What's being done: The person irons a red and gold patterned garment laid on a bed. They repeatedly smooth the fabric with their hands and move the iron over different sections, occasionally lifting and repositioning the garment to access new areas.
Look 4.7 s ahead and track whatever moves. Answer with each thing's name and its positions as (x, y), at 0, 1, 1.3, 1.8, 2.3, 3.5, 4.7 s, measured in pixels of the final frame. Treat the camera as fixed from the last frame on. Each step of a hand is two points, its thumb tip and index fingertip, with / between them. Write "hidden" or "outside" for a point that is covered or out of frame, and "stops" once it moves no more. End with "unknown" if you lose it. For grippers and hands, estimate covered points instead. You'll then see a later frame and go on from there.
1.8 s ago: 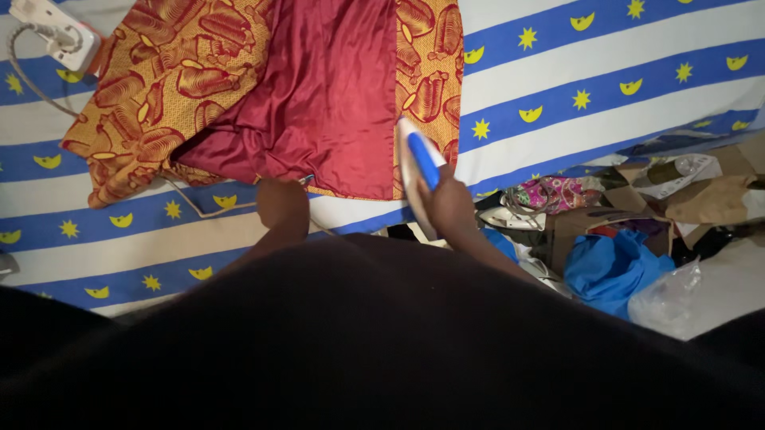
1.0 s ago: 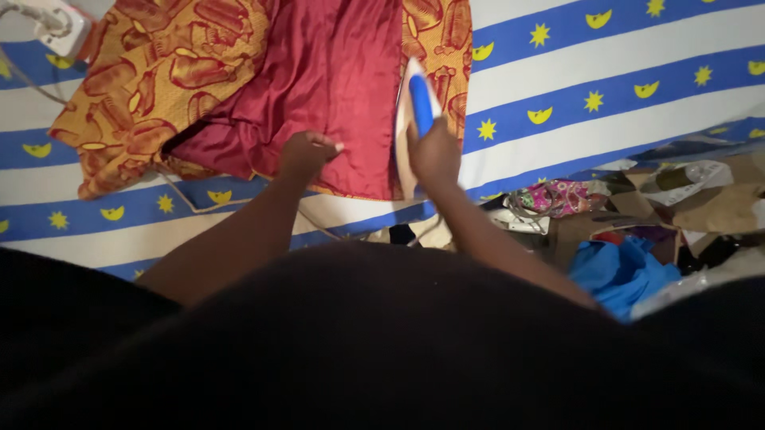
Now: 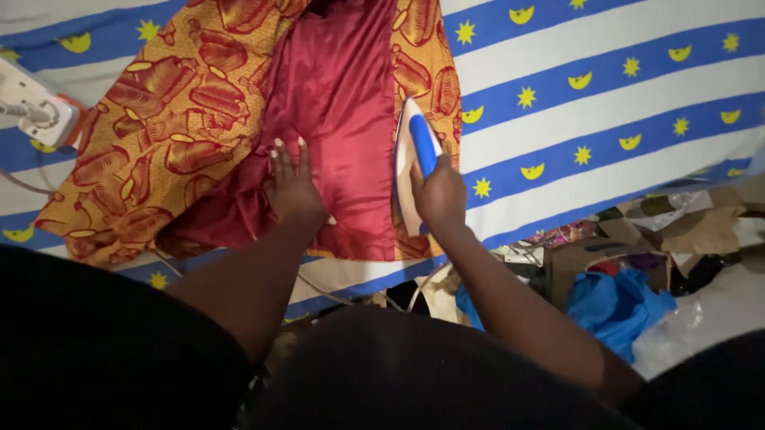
blue and white iron: (420, 165) (419, 118) (421, 76) (416, 143) (448, 116) (431, 129) (414, 29)
left hand: (334, 220)/(299, 143) (326, 190)/(300, 126) (326, 183)/(301, 119) (335, 200)/(300, 121) (329, 182)/(299, 113) (321, 179)/(298, 127) (307, 171)/(291, 128)
right hand: (411, 164)/(436, 165) (415, 115)/(438, 121) (414, 71)/(435, 81) (409, 145)/(431, 151) (440, 116)/(465, 123) (428, 129)/(447, 134) (410, 16)/(429, 31)

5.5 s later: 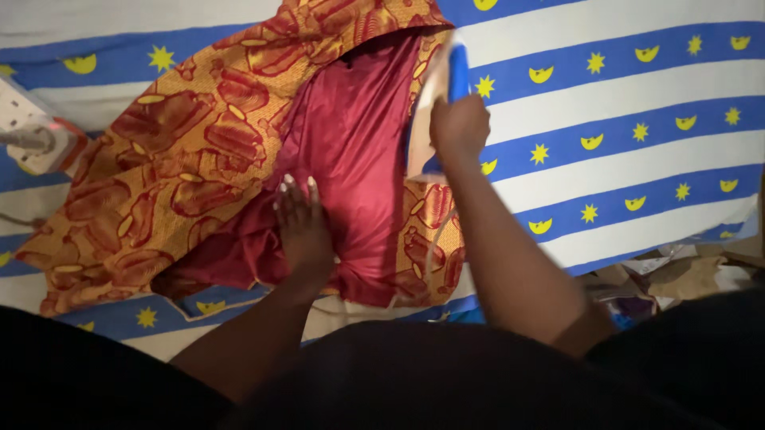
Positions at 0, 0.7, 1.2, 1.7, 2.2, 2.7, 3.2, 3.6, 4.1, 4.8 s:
blue and white iron: (442, 105) (458, 202) (442, 252) (440, 250) (439, 152) (406, 262) (378, 167) (367, 172) (370, 127) (358, 168)
left hand: (321, 216)/(309, 174) (336, 237)/(310, 178) (336, 222)/(313, 175) (343, 245)/(315, 178) (342, 246)/(314, 182) (349, 242)/(311, 180) (320, 70)/(317, 72) (310, 76)/(302, 73) (313, 81)/(309, 69) (306, 95)/(299, 87)
right hand: (442, 98)/(458, 111) (459, 203)/(471, 215) (446, 260)/(459, 263) (437, 258)/(453, 260) (436, 148)/(452, 158) (406, 271)/(423, 266) (374, 167)/(383, 173) (353, 174)/(376, 178) (358, 115)/(380, 111) (342, 165)/(372, 165)

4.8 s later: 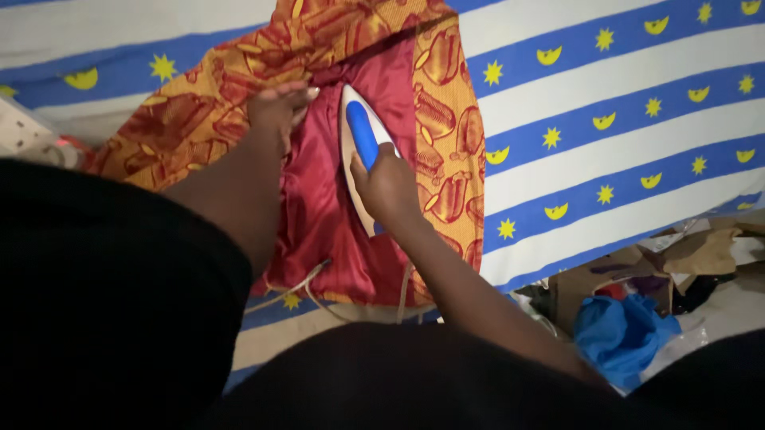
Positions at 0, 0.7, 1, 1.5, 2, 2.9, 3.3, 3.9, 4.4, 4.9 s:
blue and white iron: (367, 158) (410, 114) (374, 189) (370, 111) (374, 156) (364, 160) (381, 168) (447, 81) (457, 193) (458, 237)
left hand: (310, 96)/(302, 88) (264, 57)/(308, 85) (249, 54)/(306, 85) (242, 59)/(299, 87) (244, 58)/(298, 87) (244, 57)/(294, 91) (243, 51)/(294, 82) (242, 55)/(290, 88) (250, 41)/(291, 68) (380, 215)/(357, 149)
right hand: (351, 156)/(379, 155) (401, 95)/(417, 107) (362, 187)/(385, 186) (354, 95)/(369, 106) (360, 157)/(385, 161) (352, 167)/(370, 154) (374, 175)/(392, 164) (445, 70)/(458, 86) (457, 187)/(466, 201) (457, 233)/(465, 242)

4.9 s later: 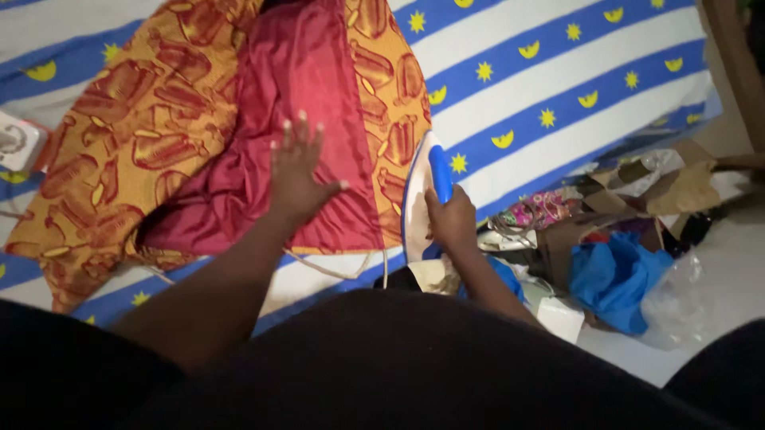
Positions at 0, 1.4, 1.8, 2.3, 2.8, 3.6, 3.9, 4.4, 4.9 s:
blue and white iron: (429, 193) (334, 221) (339, 233) (378, 200) (372, 84) (368, 67) (373, 112) (385, 121) (399, 136)
left hand: (350, 184)/(316, 123) (290, 232)/(288, 244) (322, 235)/(289, 207) (330, 248)/(293, 210) (316, 256)/(309, 218) (313, 257)/(310, 220) (307, 253)/(307, 212) stops
right hand: (426, 189)/(438, 198) (325, 226)/(342, 213) (337, 236)/(354, 219) (377, 203)/(391, 188) (361, 72)/(391, 67) (355, 58)/(376, 64) (368, 109)/(389, 111) (382, 113)/(400, 119) (397, 122)/(410, 135)

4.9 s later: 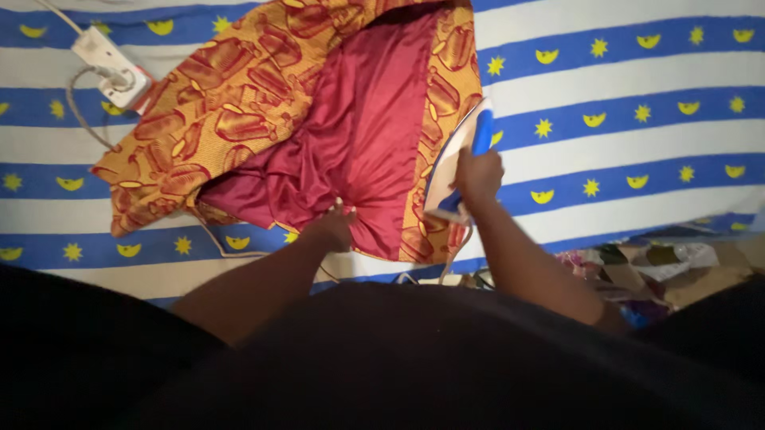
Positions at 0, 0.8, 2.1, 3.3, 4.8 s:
blue and white iron: (463, 161) (442, 240) (396, 229) (493, 239) (91, 302)
red and gold patterned garment: (308, 125) (308, 125) (308, 125) (308, 125) (292, 132)
left hand: (346, 245)/(355, 206) (340, 224)/(332, 201) (315, 211)/(309, 216) (310, 223)/(319, 235) (148, 337)/(135, 332)
right hand: (465, 148)/(473, 163) (441, 250)/(453, 243) (392, 243)/(403, 231) (455, 231)/(481, 238) (444, 312)/(448, 301)

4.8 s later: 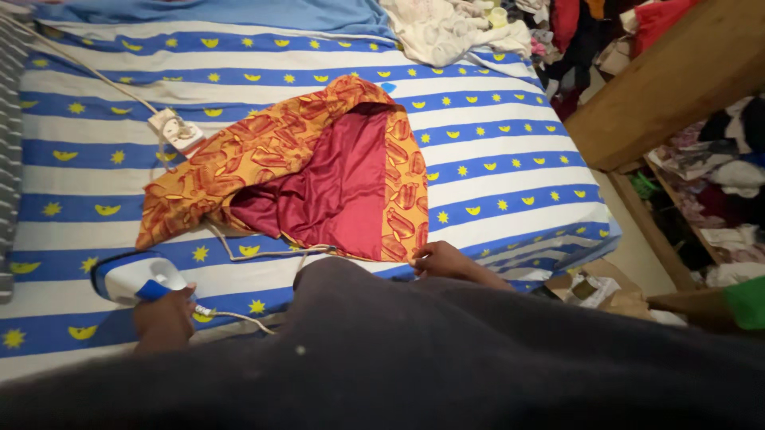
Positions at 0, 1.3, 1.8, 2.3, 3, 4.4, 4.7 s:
blue and white iron: (143, 282) (148, 266) (148, 266) (148, 266) (148, 266) hidden hidden
red and gold patterned garment: (311, 173) (323, 162) (327, 156) (299, 131) (292, 152) (364, 178) (355, 55)
left hand: (187, 301)/(174, 302) (271, 200)/(278, 205) (279, 197)/(285, 200) (283, 163)/(312, 173) (309, 143)/(308, 141) (249, 129)/(262, 124) outside
right hand: (413, 263)/(416, 265) (376, 231)/(371, 238) (380, 217)/(381, 219) (396, 100)/(387, 107) (415, 142)/(387, 164) (468, 130)/(460, 126) outside

